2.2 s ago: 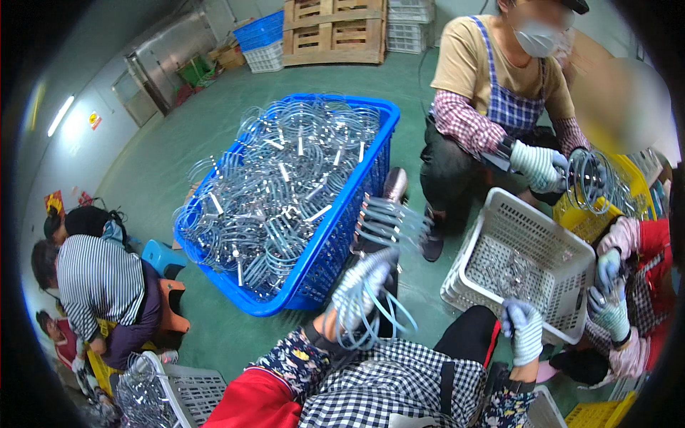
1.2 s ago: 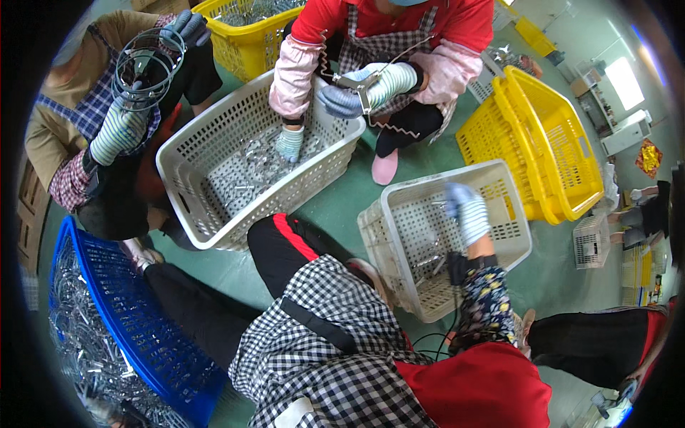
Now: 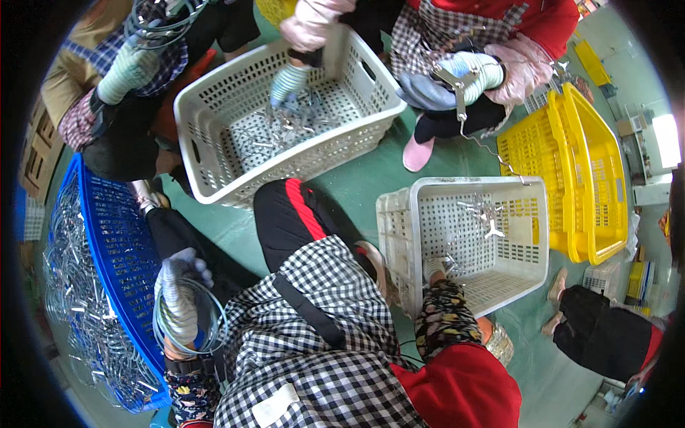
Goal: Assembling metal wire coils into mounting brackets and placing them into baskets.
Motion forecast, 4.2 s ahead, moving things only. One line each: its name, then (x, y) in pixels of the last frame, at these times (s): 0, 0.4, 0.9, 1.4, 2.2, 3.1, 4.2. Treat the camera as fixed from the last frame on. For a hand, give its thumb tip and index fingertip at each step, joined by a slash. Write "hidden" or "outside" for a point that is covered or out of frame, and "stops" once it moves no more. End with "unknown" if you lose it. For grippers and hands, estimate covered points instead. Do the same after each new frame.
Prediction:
bunch of light blue wire rings: (190, 318) (207, 306) (204, 316) (257, 324) (212, 349) (182, 316) (200, 339)
three-armed metal mounting bracket: (447, 263) (445, 263) (451, 258) (477, 234) (82, 363) (94, 319) (99, 339)
left hand: (166, 260)/(192, 252) (190, 248)/(215, 243) (187, 259)/(210, 256) (275, 268)/(293, 276) (213, 300)/(219, 294) (165, 274)/(174, 263) (198, 286)/(196, 268)
right hand: (421, 268)/(423, 263) (427, 280)/(430, 270) (447, 248)/(444, 250) (440, 247)/(439, 247) (180, 223)/(182, 213) (197, 282)/(199, 281) (218, 196)/(216, 186)

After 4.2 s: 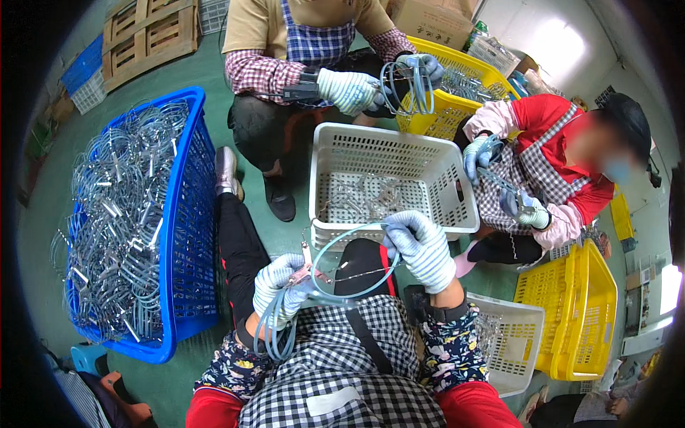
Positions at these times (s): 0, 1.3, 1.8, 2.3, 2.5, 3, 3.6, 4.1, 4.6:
bunch of light blue wire rings: (276, 326) (299, 317) (315, 318) (287, 312) (282, 312) (294, 327) (294, 344) stops
three-armed metal mounting bracket: (308, 267) (323, 250) (320, 254) (322, 249) (310, 250) (319, 264) (330, 290) (329, 290) (321, 284)
left hand: (317, 283)/(313, 269) (329, 273)/(327, 262) (331, 272)/(328, 261) (308, 258)/(325, 270) (308, 257)/(321, 266) (328, 280)/(325, 273) (328, 297)/(327, 289) (335, 300)/(331, 292) (329, 290)/(328, 296)
right hand: (392, 231)/(387, 224) (398, 231)/(395, 214) (342, 271)/(344, 251) (347, 275)/(362, 237) (359, 276)/(363, 251) (402, 218)/(397, 206) (388, 224)/(383, 214) (380, 232)/(370, 229) (356, 250)/(355, 244)

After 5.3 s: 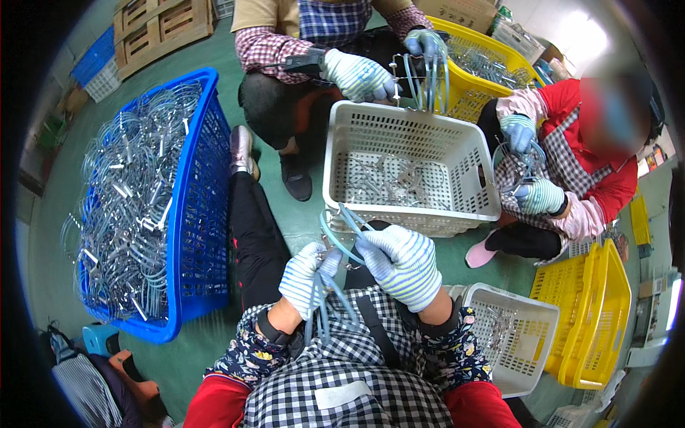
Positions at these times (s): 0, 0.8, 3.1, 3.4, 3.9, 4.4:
bunch of light blue wire rings: (326, 308) (291, 299) (286, 329) (287, 326) (289, 316) (301, 315)
three-armed metal mounting bracket: (334, 242) (326, 238) (329, 272) (331, 269) (337, 257) (332, 251)
left hand: (338, 256)/(335, 257) (316, 240)/(330, 261) (331, 280)/(330, 282) (332, 280)/(332, 286) (333, 267)/(335, 270) (331, 268)/(330, 262)
right hand: (364, 250)/(364, 238) (362, 257)/(382, 231) (395, 214)/(391, 202) (388, 224)/(379, 220) (403, 207)/(398, 201) (355, 257)/(357, 245)

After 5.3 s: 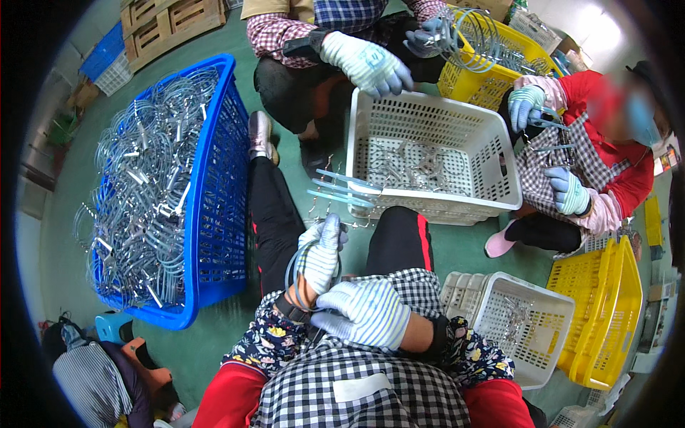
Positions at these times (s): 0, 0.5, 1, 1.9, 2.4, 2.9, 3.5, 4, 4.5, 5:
bunch of light blue wire rings: (303, 280) (291, 274) (296, 282) (307, 299) (304, 303) (306, 307) (303, 307) (281, 279) hidden hidden
three-armed metal mounting bracket: (340, 205) (322, 206) (361, 212) (364, 241) (360, 243) (364, 245) (362, 249) (340, 210) (103, 168) (93, 174)
left hand: (332, 217)/(344, 238) (315, 229)/(323, 239) (346, 225)/(353, 230) (356, 257)/(359, 250) (351, 257)/(356, 259) (352, 263)/(357, 264) (346, 257)/(355, 267) (317, 227)/(332, 255) (127, 177)/(124, 170) (109, 167)/(108, 166)
right hand: (320, 322)/(326, 305) (361, 248)/(369, 231) (393, 243)/(396, 221) (452, 206)/(446, 194) (439, 216)/(432, 207) (438, 214)/(429, 205) (417, 207)/(413, 196) (402, 230)/(397, 223) (393, 237)/(391, 230) (361, 233)/(361, 227)

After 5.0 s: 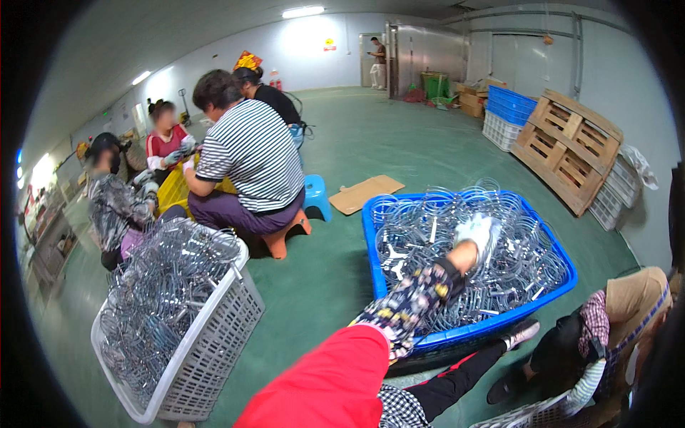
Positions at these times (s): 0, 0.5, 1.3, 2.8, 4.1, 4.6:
left hand: (493, 228)/(489, 223) (474, 389)/(482, 380) (445, 417)/(452, 410) (272, 259)/(271, 251) (252, 264)/(237, 253) (217, 225)/(191, 217)
right hand: outside (452, 414)/(457, 413) outside unknown

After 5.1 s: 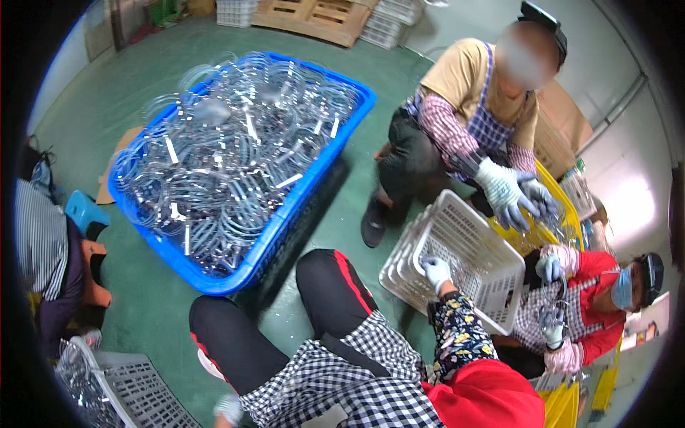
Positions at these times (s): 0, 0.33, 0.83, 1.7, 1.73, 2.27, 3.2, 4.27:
white plastic basket full of wire coils: (116, 393) (116, 393) (116, 393) (116, 393) (116, 393) hidden outside hidden
left hand: (229, 403)/(222, 400) (258, 400)/(253, 399) (263, 386)/(260, 386) (129, 343)/(124, 343) (136, 346)/(130, 346) outside outside (196, 346)/(190, 344)
right hand: (410, 264)/(411, 263) (432, 259)/(428, 257) (425, 243)/(427, 241) (413, 227)/(415, 225) (408, 227)/(411, 224) (387, 212)/(385, 215) (364, 250)/(362, 240) (397, 329)/(397, 327)

